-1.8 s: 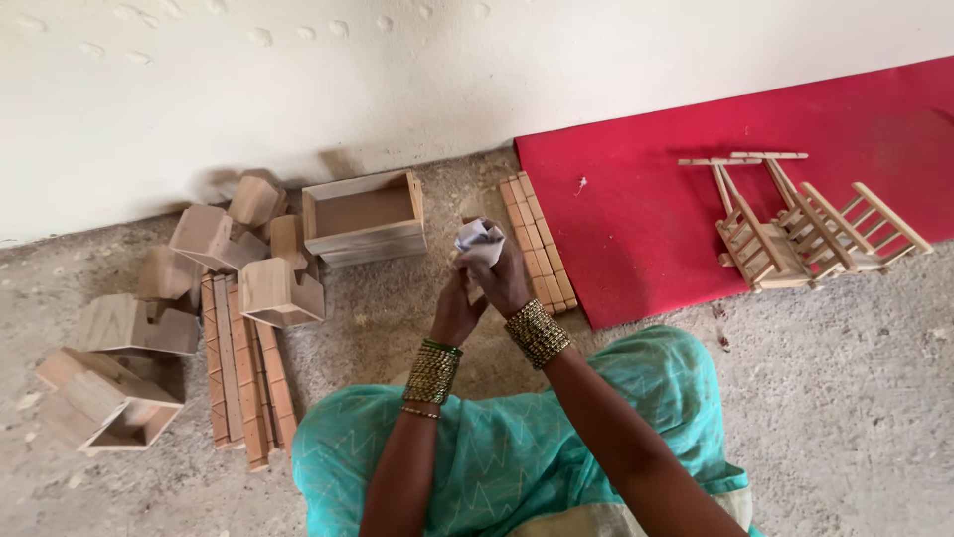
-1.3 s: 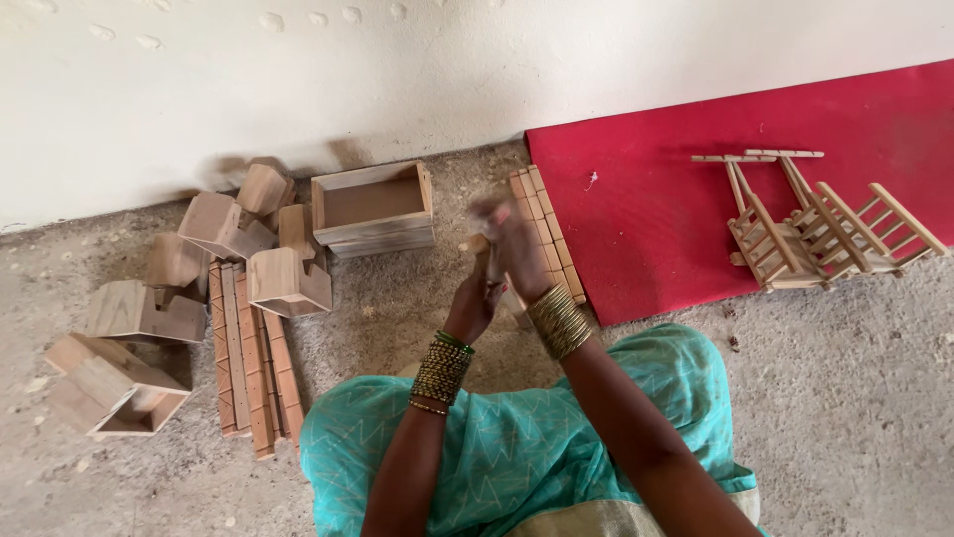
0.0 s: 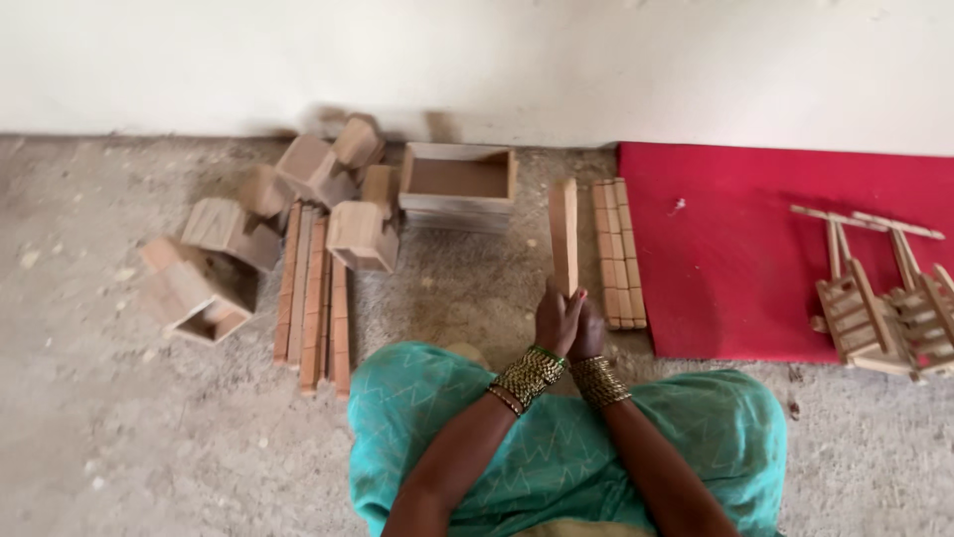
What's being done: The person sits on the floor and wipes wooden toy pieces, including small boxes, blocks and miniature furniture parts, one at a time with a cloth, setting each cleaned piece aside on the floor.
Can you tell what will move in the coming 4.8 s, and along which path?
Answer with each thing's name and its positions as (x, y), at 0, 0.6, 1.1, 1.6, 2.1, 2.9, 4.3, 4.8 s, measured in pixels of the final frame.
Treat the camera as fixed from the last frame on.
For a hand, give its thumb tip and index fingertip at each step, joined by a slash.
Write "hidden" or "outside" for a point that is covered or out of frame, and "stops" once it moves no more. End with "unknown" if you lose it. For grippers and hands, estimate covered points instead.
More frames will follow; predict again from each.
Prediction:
small whitish cloth: hidden (654, 290) (663, 303) (661, 305) hidden hidden (563, 311) (532, 281)
grooved wooden stick: (563, 246) (231, 216) (297, 275) (301, 270) (302, 280) stops
grooved wooden stick: (607, 257) (607, 257) (607, 257) (607, 257) (607, 257) (607, 257) (550, 266) (522, 270)
left hand: (585, 287)/(566, 272) (289, 269)/(251, 256) (315, 303)/(287, 283) (312, 295)/(290, 276) (309, 262)/(269, 250) (540, 292)/(539, 255) (528, 247)/(523, 221) (524, 264)/(526, 242)
right hand: (576, 285)/(560, 281) (635, 281)/(647, 284) (643, 294)/(657, 300) (642, 296)/(656, 301) (611, 310)/(635, 307) (598, 304)/(627, 301) (535, 302)/(555, 283) (532, 260)/(519, 261)

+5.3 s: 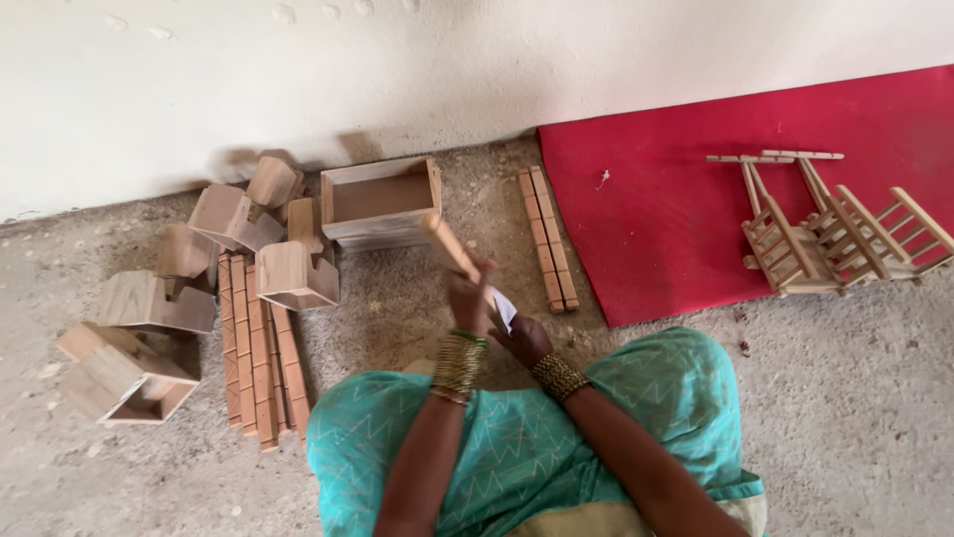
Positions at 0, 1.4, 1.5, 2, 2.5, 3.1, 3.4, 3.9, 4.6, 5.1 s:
small whitish cloth: (502, 309) (566, 277) (569, 274) (575, 277) (575, 277) (576, 276) (577, 276) (569, 273) (566, 275) (596, 238)
grooved wooden stick: (459, 260) (228, 332) (233, 339) (236, 355) (241, 337) (234, 349) stops
grooved wooden stick: (541, 240) (541, 240) (541, 240) (541, 240) (541, 240) (541, 240) (541, 240) (541, 240) (541, 240) (557, 229)
left hand: (487, 261)/(472, 261) (251, 361)/(213, 366) (260, 362)/(221, 370) (263, 406)/(229, 393) (246, 378)/(202, 387) (273, 415)/(225, 432) (349, 394)/(315, 378) (298, 385)/(282, 373) (490, 278)/(484, 254) (523, 304)/(514, 270)
right hand: (479, 326)/(496, 317) (554, 279)/(577, 271) (557, 274)/(580, 273) (568, 274)/(586, 274) (571, 280)/(587, 274) (572, 281)/(588, 273) (570, 277)/(588, 273) (547, 299)/(583, 275) (557, 288)/(580, 274) (586, 257)/(604, 253)

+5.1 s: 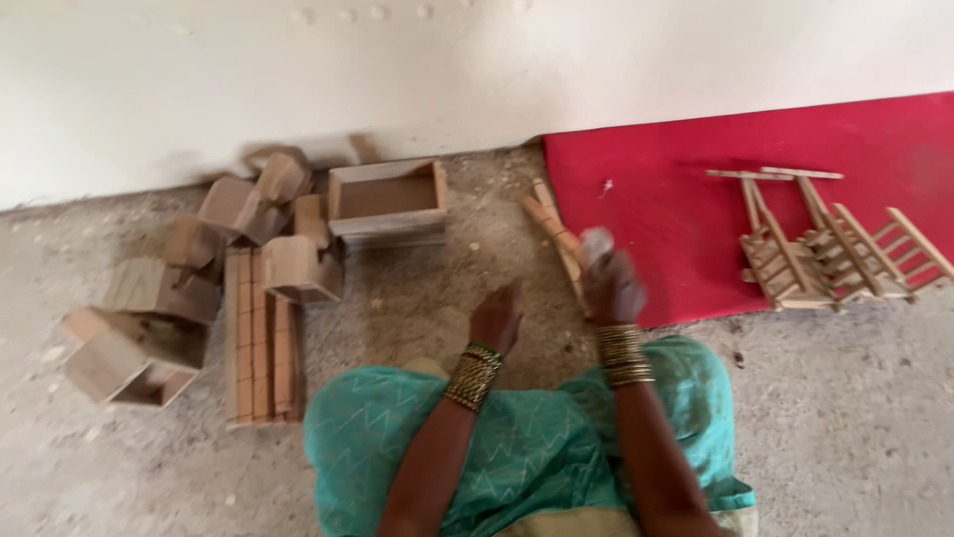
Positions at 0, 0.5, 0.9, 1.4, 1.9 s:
small whitish cloth: (596, 246) (503, 246) (507, 248) (484, 293) (464, 298)
grooved wooden stick: (559, 236) (512, 280) (461, 272) (463, 299) (428, 312)
left hand: (522, 309)/(515, 275) (521, 283)/(513, 265) (459, 258)/(449, 231) (429, 272)/(440, 251) (375, 298)/(398, 266)
right hand: (586, 264)/(604, 261) (517, 255)/(524, 248) (504, 233)/(515, 212) (491, 258)/(474, 279) (474, 267)/(467, 293)

